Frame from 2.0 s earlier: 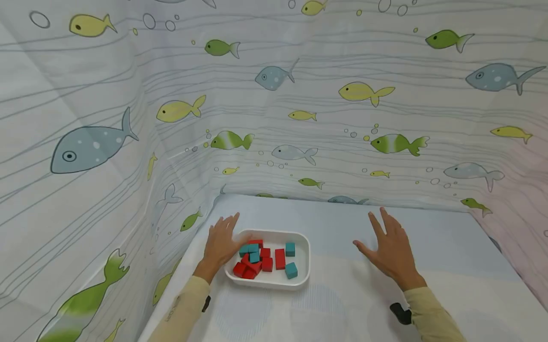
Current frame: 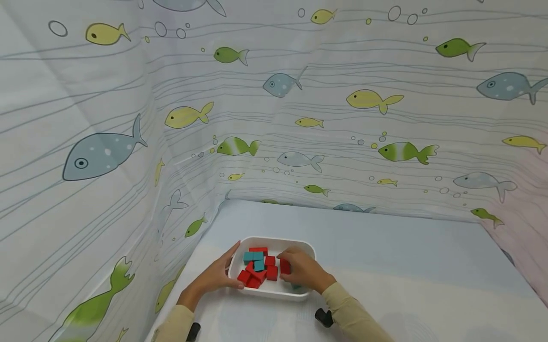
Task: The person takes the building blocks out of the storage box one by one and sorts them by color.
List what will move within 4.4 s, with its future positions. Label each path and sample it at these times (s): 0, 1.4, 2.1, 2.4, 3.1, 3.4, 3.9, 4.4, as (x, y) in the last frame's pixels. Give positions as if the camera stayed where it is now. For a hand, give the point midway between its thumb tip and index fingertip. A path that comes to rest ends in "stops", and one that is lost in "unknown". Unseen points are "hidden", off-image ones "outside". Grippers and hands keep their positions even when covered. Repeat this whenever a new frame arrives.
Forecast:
red rectangular block: (285, 267) (289, 264) (334, 257) (340, 264) (343, 270) stops
right hand: (273, 269) (279, 266) (324, 258) (330, 265) (332, 270) (332, 271) (312, 254) (272, 262)

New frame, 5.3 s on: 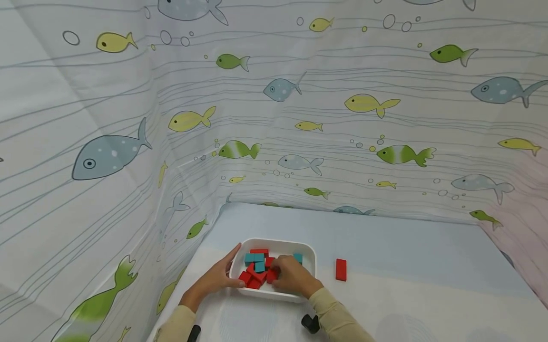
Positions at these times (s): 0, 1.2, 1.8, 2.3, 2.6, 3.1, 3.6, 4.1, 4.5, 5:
red cube: (272, 276) (319, 255) (350, 262) (352, 268) stops
right hand: (265, 278) (311, 258) (343, 266) (346, 271) (346, 270) (342, 264) (303, 243) (265, 249) (261, 262) (262, 266)

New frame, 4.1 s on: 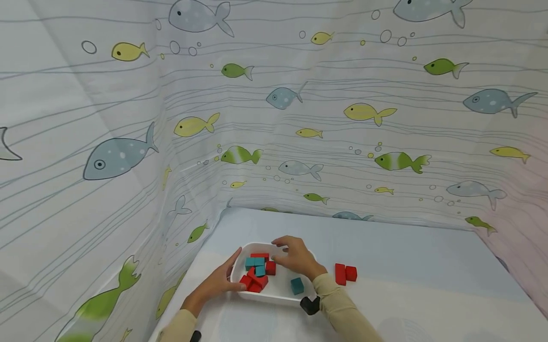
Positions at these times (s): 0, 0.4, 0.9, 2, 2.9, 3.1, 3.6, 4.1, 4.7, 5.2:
red cube: (271, 268) (271, 268) (270, 267) (295, 255) (365, 266) (367, 269) (365, 274) stops
right hand: (266, 252) (262, 265) (263, 269) (288, 257) (359, 269) (362, 271) (360, 275) (358, 277) (356, 276) (353, 276)

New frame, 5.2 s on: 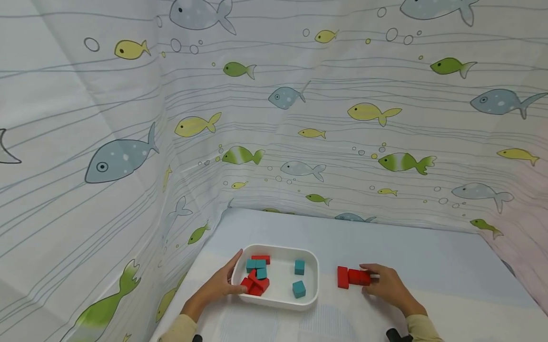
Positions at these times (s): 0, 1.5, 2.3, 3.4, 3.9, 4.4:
red arch block: (259, 280) (259, 280) (259, 281) (280, 278) (331, 267) (369, 264)
right hand: (356, 279) (259, 283) (257, 287) (281, 277) (333, 266) (373, 266)

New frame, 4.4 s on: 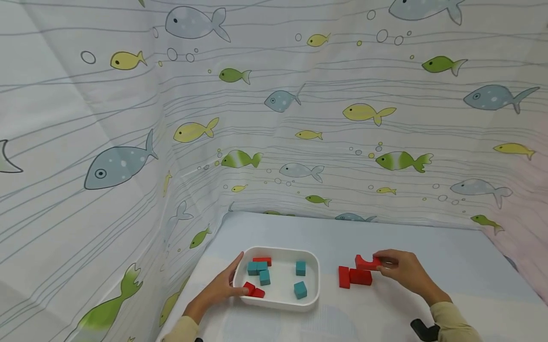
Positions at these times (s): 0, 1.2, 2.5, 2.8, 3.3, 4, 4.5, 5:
red arch block: (367, 263) (383, 279) stops
right hand: (372, 264) (386, 281) (376, 269) (353, 260) (309, 254) (270, 262) (265, 262) (259, 266)

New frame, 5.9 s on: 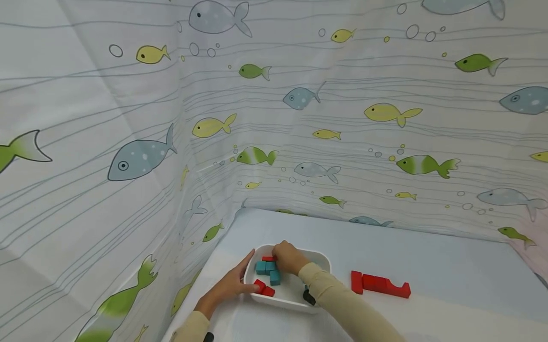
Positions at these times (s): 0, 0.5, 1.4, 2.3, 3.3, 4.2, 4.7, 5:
long flat red block: (271, 258) (272, 258) (321, 249) (388, 258) (423, 285) (421, 293) stops
right hand: (270, 263) (270, 260) (320, 248) (389, 262) (427, 288) (423, 296) (417, 291) (411, 280)

